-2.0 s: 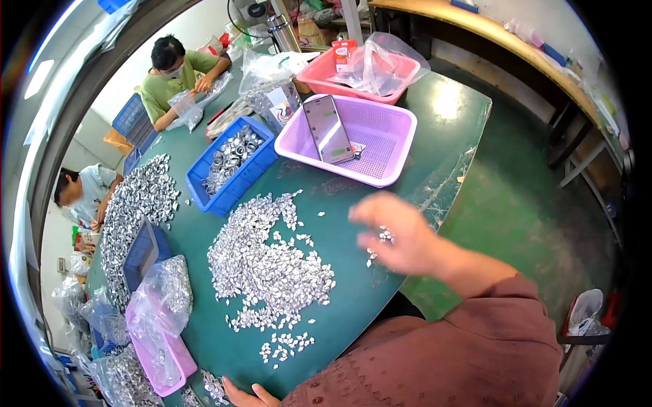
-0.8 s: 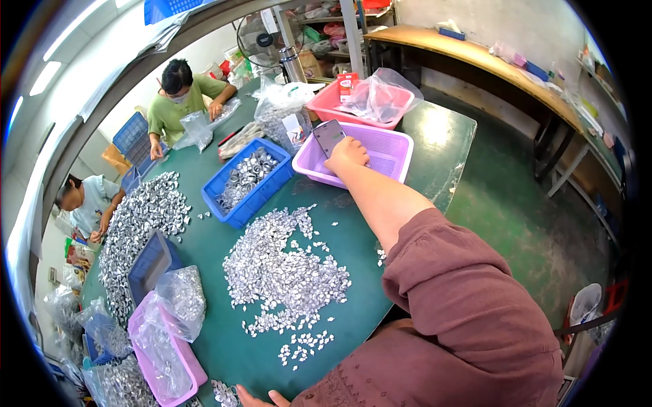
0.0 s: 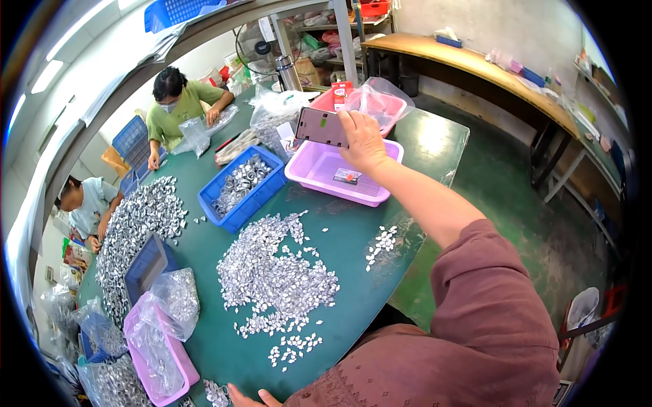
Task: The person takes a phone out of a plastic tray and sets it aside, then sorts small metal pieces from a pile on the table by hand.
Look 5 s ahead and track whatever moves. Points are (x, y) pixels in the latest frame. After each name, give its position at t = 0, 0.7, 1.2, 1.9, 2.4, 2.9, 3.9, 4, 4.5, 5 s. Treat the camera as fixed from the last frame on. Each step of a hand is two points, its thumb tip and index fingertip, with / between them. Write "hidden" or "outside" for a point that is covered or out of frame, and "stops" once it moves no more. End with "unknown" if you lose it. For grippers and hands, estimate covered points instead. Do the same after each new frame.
smartphone: (326, 128) (400, 95) (390, 113) (386, 121) (350, 124) (375, 115) hidden hidden hidden hidden
clear empty plastic bag: (380, 102) (380, 102) (380, 102) (362, 104) (331, 111) (342, 106) (356, 112) (364, 105) (363, 127) (363, 127)
right hand: (345, 148)/(340, 112) (404, 114)/(415, 90) (382, 123)/(387, 113) (382, 125)/(381, 116) (349, 134)/(352, 124) (361, 98)/(356, 96) (395, 109)/(391, 99) (398, 108)/(393, 97) (341, 315)/(332, 314) (330, 327)/(320, 325)

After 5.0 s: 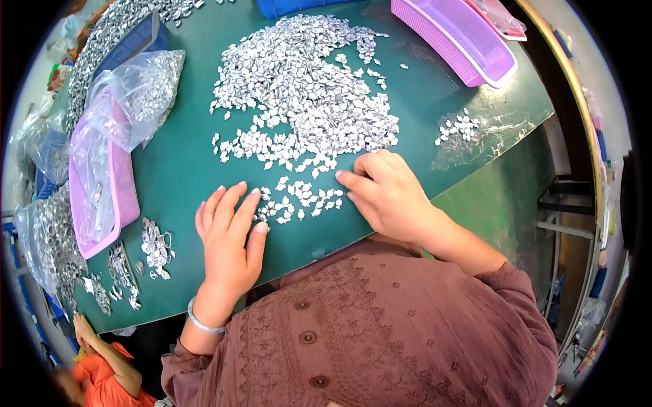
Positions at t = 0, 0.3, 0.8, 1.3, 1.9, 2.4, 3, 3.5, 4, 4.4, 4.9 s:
small silver metal piece: hidden hidden hidden hidden hidden hidden (403, 145) (445, 133) hidden hidden hidden
left hand: (260, 224)/(260, 202) (273, 212)/(277, 187) (295, 194)/(303, 169) (300, 188)/(311, 169) (300, 182)/(310, 169) (292, 184)/(301, 170) (289, 184)/(298, 170) (304, 184)/(319, 167) (307, 176)/(316, 165) (317, 170)/(319, 166) (308, 178)/(313, 173)
right hand: (354, 191)/(344, 181) (346, 190)/(329, 179) (345, 191)/(326, 182) (349, 168)/(337, 160) (347, 174)/(348, 175) (333, 188)/(336, 184) (404, 139)/(399, 145) (436, 127)/(436, 125) (341, 177)/(344, 179) (347, 172)/(338, 164) (348, 178)/(341, 172)

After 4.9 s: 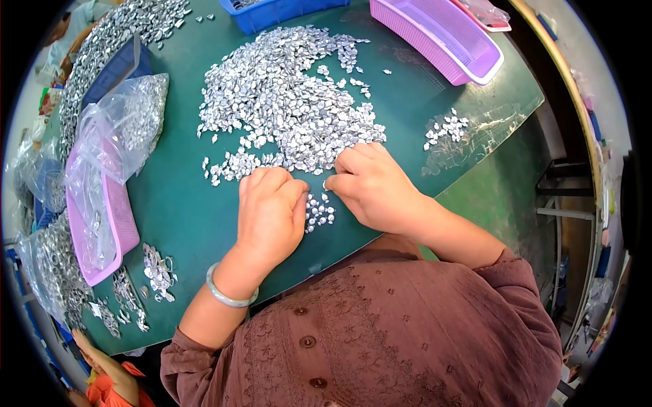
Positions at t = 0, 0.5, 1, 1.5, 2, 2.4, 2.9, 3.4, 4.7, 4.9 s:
left hand: (300, 195)/(304, 190) (286, 205)/(297, 198) (287, 191)/(299, 173) (289, 191)/(295, 183) (293, 183)/(291, 180) (290, 184)/(290, 177) (286, 187)/(293, 178) (287, 195)/(302, 181) (234, 204)/(251, 185) (235, 204)/(256, 186)
right hand: (339, 191)/(331, 186) (331, 185)/(330, 187) (331, 181)/(324, 179) (336, 177)/(331, 177) (333, 183)/(332, 184) (316, 186)/(326, 187) (332, 175)/(325, 171) (339, 193)/(330, 189) (314, 197)/(304, 195) (313, 200)/(295, 196)

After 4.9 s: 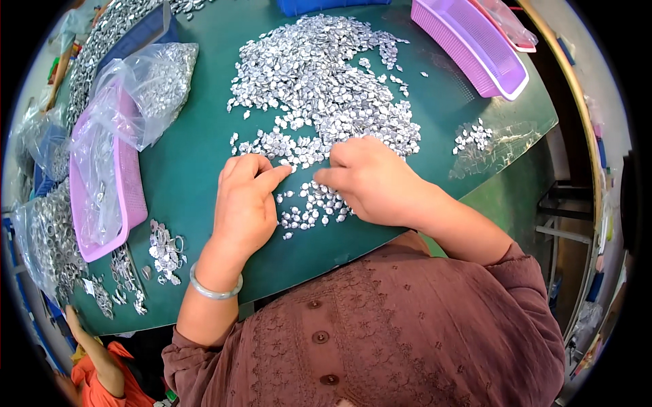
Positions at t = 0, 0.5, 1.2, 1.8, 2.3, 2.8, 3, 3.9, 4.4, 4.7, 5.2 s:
small silver metal piece: hidden hidden hidden hidden hidden hidden hidden (279, 160) (278, 160) (281, 158) (309, 157)
left hand: (260, 186)/(285, 168) (265, 187)/(288, 172) (259, 182)/(281, 163) (258, 182)/(275, 172) (254, 184)/(277, 169) (253, 183)/(273, 169) (252, 181)/(270, 168) (275, 167)/(284, 166) (275, 169)/(284, 172) stops
right hand: (343, 189)/(325, 184) (335, 178)/(316, 169) (329, 175)/(308, 167) (329, 182)/(306, 176) (337, 186)/(321, 181) (309, 182)/(301, 177) (300, 177)/(297, 177) (289, 154)/(275, 154) (291, 157)/(273, 156) (294, 155)/(275, 157) (316, 150)/(304, 154)

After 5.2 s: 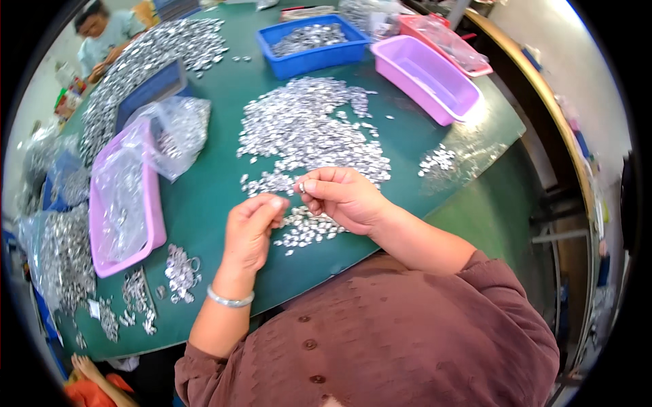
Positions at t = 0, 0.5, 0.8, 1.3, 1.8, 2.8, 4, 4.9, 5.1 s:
small silver metal piece: (302, 187) (428, 169) (435, 169) hidden hidden hidden hidden hidden hidden
left hand: (277, 200)/(285, 202) (270, 204)/(277, 208) (267, 202)/(274, 206) (262, 196)/(266, 196) (275, 210)/(287, 195) (270, 217)/(287, 204) (262, 217)/(279, 205) (244, 209)/(258, 195) (253, 209)/(269, 194)
right hand: (306, 181)/(297, 185) (430, 176)/(432, 172) (437, 176)/(435, 167) (413, 172)/(410, 166) (323, 204)/(312, 199) (312, 201)/(307, 199) (296, 191)/(292, 191) (293, 100)/(289, 96) (303, 171)/(297, 169)

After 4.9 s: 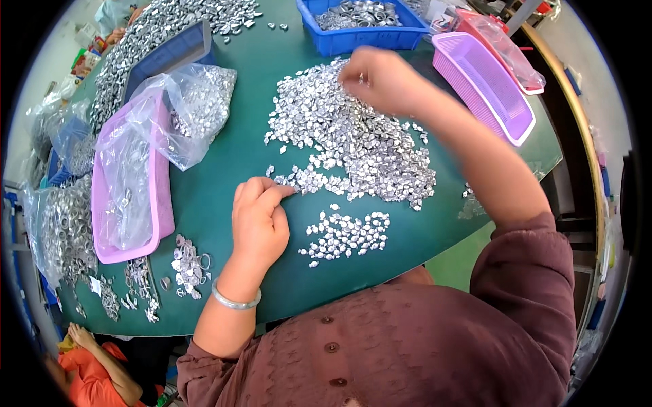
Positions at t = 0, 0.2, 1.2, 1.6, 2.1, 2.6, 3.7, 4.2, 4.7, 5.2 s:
left hand: (272, 202)/(291, 189) (284, 203)/(304, 189) (289, 209)/(310, 201) (285, 206)/(308, 190) (280, 203)/(293, 197) (279, 206)/(291, 199) (278, 204)/(290, 195) (264, 192)/(279, 182) (264, 202)/(280, 190) (262, 202)/(275, 194)
right hand: (349, 83)/(344, 77) (348, 170)/(341, 166) (335, 197)/(327, 196) (326, 198)/(325, 196) (316, 199)/(321, 196) (316, 168)/(317, 170) outside (339, 185)/(331, 178) (327, 200)/(318, 194) (323, 198)/(323, 198)

